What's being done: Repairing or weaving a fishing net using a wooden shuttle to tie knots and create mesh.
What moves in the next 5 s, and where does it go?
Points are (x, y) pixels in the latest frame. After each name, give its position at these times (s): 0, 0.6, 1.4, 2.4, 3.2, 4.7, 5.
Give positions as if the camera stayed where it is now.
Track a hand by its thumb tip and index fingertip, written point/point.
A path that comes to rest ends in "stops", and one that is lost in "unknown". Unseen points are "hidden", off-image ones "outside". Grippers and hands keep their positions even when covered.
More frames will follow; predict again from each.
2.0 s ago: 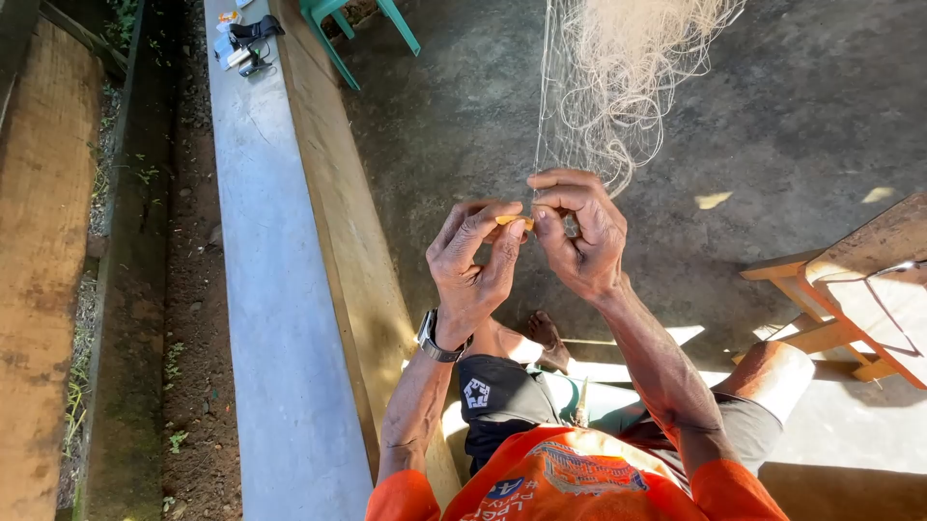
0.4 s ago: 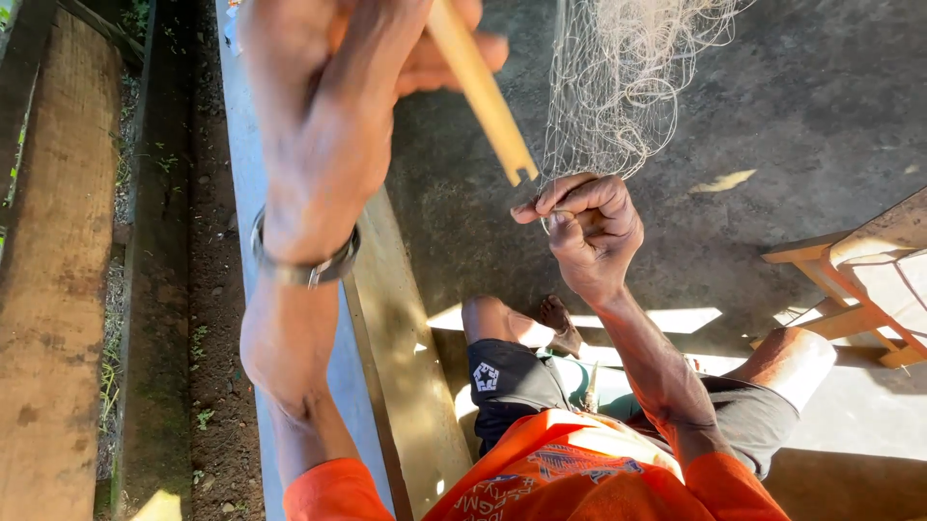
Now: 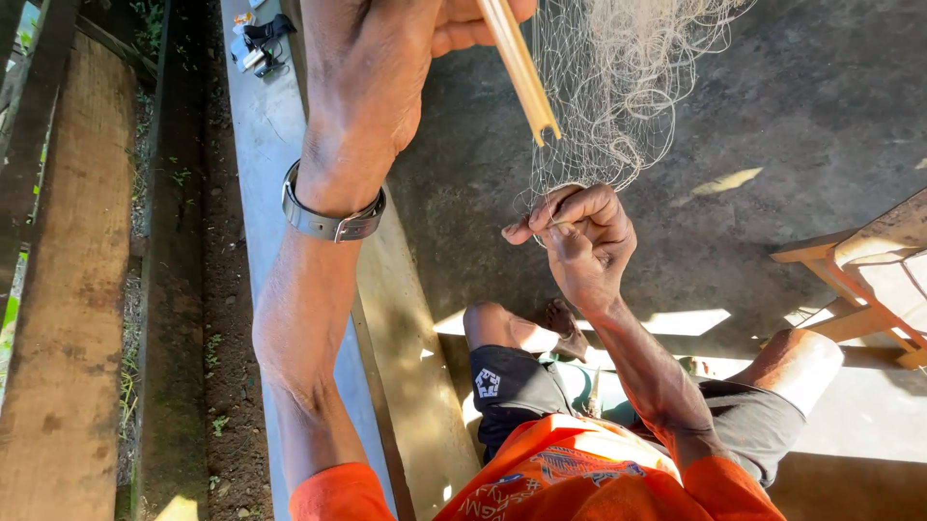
wooden netting shuttle: (510, 46) (488, 58) (560, 280) (466, 218) (559, 86) (493, 210) (486, 208)
pale mesh fishing net: (620, 69) (609, 76) (602, 69) (601, 61) (628, 63) (626, 72) (623, 82)
left hand: outside outside (564, 283)/(583, 236) (495, 208)/(510, 200) (568, 84)/(551, 112) (520, 200)/(534, 188) (523, 203)/(535, 189)
right hand: (558, 224)/(560, 224) (543, 233)/(548, 230) (525, 209)/(541, 192) (562, 185)/(535, 202) (523, 213)/(537, 199) (611, 183)/(595, 177) (608, 192)/(594, 185)

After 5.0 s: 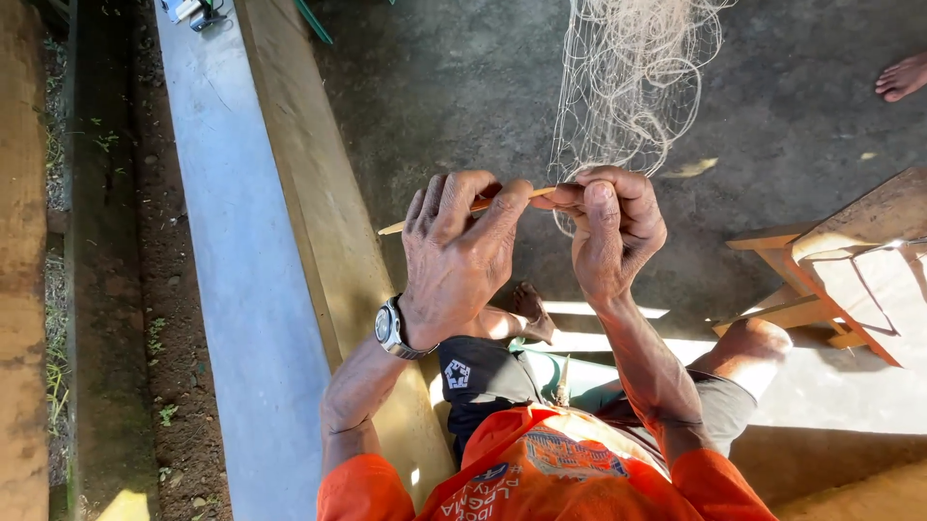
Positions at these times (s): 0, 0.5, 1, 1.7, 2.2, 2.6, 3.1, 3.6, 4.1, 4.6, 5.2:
wooden netting shuttle: (475, 207) (496, 193) (427, 46) (404, 130) (327, 114) (339, 120) (430, 118) (446, 169) (438, 161) (385, 156) (398, 161)
pale mesh fishing net: (630, 69) (617, 60) (618, 52) (615, 30) (506, 75) outside outside outside outside outside outside
left hand: (517, 202)/(531, 188) (538, 202)/(556, 185) (421, 91)/(432, 70) (392, 131)/(410, 131) (321, 119)/(336, 122) (329, 128)/(354, 132) (418, 127)/(440, 124) (437, 170)/(451, 166) (428, 164)/(444, 158) (376, 160)/(395, 157) (391, 166)/(407, 161)
right hand: (606, 191)/(590, 182) (567, 188)/(554, 179) (522, 180)/(538, 155) (488, 198)/(489, 164) (491, 165)/(488, 164) (573, 176)/(465, 130) (688, 180)/(623, 181) (633, 115)/(620, 121) (560, 147)/(530, 135) (526, 139)/(523, 130) (554, 119)/(541, 120)

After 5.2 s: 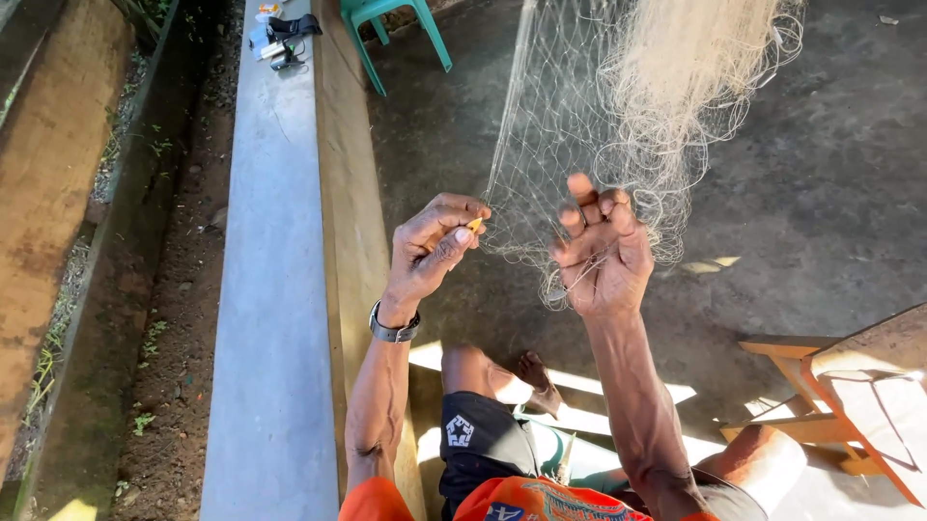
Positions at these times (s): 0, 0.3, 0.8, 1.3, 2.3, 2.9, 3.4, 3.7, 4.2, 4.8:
wooden netting shuttle: (472, 226) (475, 221) (498, 190) (560, 165) (702, 374) (654, 439) (631, 477) (703, 503) outside (474, 459)
pale mesh fishing net: (652, 101) (670, 110) (729, 104) (752, 93) (749, 118) (721, 129) (706, 140) (701, 148) (712, 162) (683, 117)
left hand: (466, 229)/(479, 226) (469, 220)/(482, 219) (535, 185)/(553, 177) (612, 168)/(625, 180) (748, 489)/(759, 468) (708, 466)/(707, 467) (681, 491)/(689, 499) outside outside (483, 458)/(493, 452)
right hand: (620, 213)/(608, 212) (616, 222)/(605, 213) (626, 275)/(620, 266) (653, 299)/(642, 291) (688, 274)/(677, 269) (646, 265)/(646, 252) (577, 288)/(591, 253) (683, 274)/(628, 233) (685, 320)/(676, 310) (562, 273)/(585, 210)

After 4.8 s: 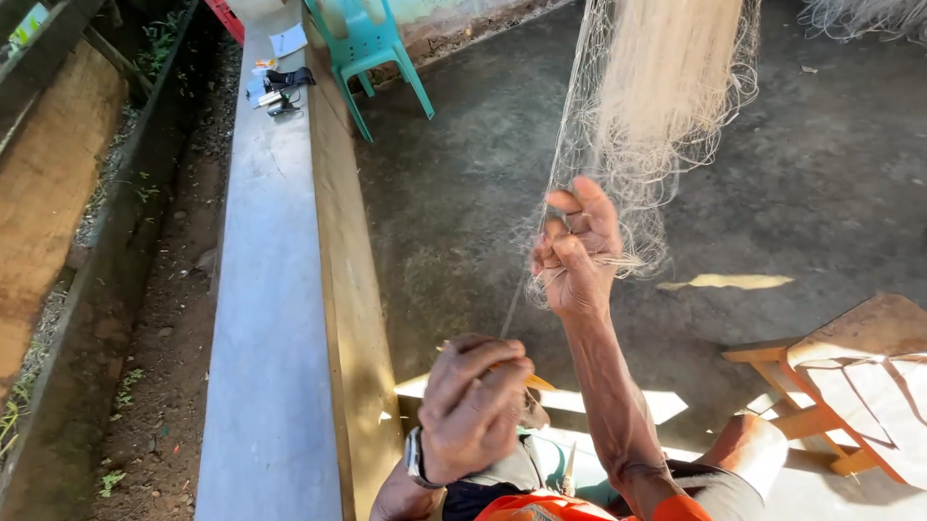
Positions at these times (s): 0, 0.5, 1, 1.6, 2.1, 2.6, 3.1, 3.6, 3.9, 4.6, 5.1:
wooden netting shuttle: (507, 372) (467, 324) (520, 360) (547, 385) (571, 414) (648, 444) (723, 421) (610, 374) (575, 255) (508, 207) (463, 212)
pale mesh fishing net: (652, 101) (645, 112) (678, 94) (723, 102) (722, 107) (736, 109) (730, 116) (746, 110) (730, 105) (694, 88) (697, 62)
left hand: (515, 371)/(524, 363) (469, 321)/(475, 313) (519, 358)/(528, 347) (549, 375)/(559, 370) (573, 410)/(580, 395) (634, 426)/(658, 422) (740, 440)/(750, 435) (645, 388)/(646, 350) (609, 218)/(617, 200) (533, 203)/(535, 211) (495, 208)/(495, 215)
right hand: (564, 238)/(578, 187) (645, 217)/(617, 209) (698, 245)/(646, 249) (675, 250)/(648, 228) (627, 246)/(628, 234) (666, 253)/(652, 224) (686, 259)/(650, 241) (691, 278)/(689, 275) (672, 277)/(662, 268) (633, 326)/(646, 359) (561, 146)/(527, 146)

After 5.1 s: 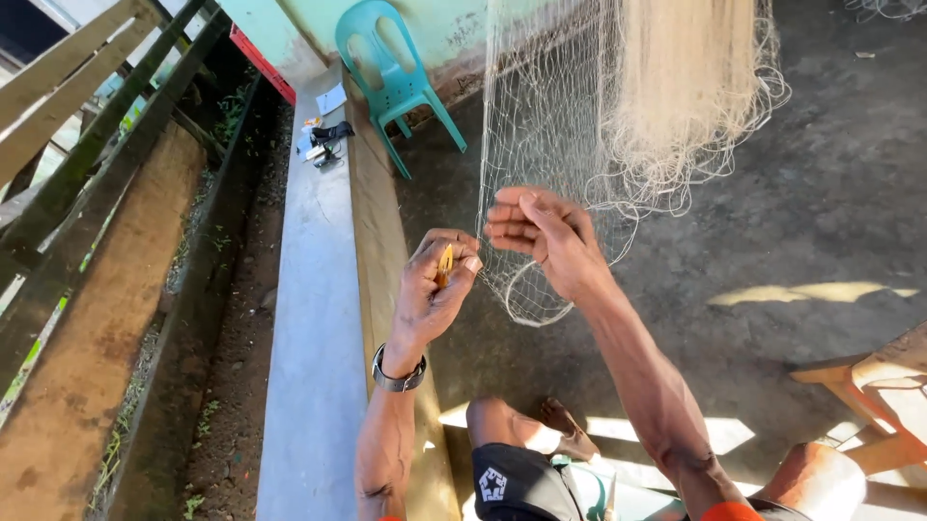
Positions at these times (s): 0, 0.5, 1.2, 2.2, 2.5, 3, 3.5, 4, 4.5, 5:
wooden netting shuttle: (445, 263) (441, 266) (453, 253) (606, 394) (568, 375) (501, 245) (520, 246) (559, 240) (498, 385) (587, 401)
pale mesh fishing net: (645, 109) (605, 132) (609, 124) (637, 86) (667, 98) (667, 119) (661, 126) (668, 135) (656, 145) (635, 152)
left hand: (474, 258)/(476, 264) (470, 256)/(474, 262) (477, 246)/(479, 251) (641, 406)/(656, 391) (597, 382)/(624, 364) (538, 238)/(549, 241) (554, 244)/(570, 246) (593, 260)/(607, 252) (526, 378)/(535, 369) (617, 418)/(624, 413)
right hand: (527, 197)/(501, 198) (546, 221)/(537, 214) (552, 245)/(541, 242) (607, 247)/(605, 230) (619, 241)/(613, 234) (602, 250)/(590, 244) (602, 258)/(593, 252) (575, 258)/(571, 260) (578, 262)/(570, 266) (611, 276)/(609, 257)

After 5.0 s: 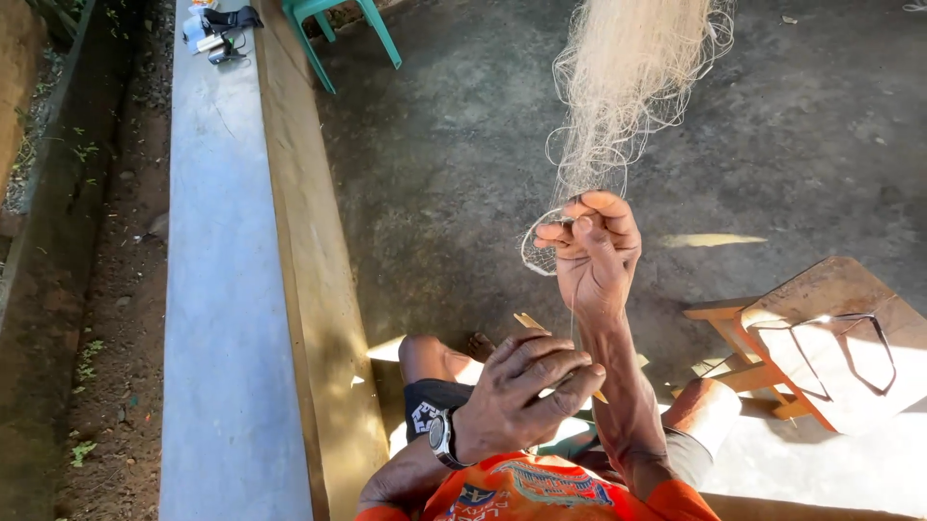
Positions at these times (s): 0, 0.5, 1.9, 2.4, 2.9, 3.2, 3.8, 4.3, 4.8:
wooden netting shuttle: (559, 357) (573, 365) (511, 169) (530, 182) (578, 282) (545, 264) (492, 235) (523, 200) (537, 285)
pale mesh fishing net: (630, 80) (642, 83) (692, 70) (672, 79) (669, 74) (651, 89) (635, 91) (667, 86) (679, 55)
left hand: (590, 376)/(597, 371) (596, 375)/(615, 369) (587, 178)/(598, 183) (576, 206)/(591, 209) (576, 376)/(586, 381) (551, 389)/(552, 382) (547, 235)/(566, 224) (583, 213)/(601, 208) (517, 305)/(531, 275)
right hand: (583, 222)/(584, 200) (578, 245)/(604, 220) (599, 221)/(584, 223) (594, 222)/(578, 220) (580, 199)/(564, 199) (576, 220)/(562, 215) (634, 224)/(617, 224) (601, 225)/(584, 220) (576, 199)/(571, 200)

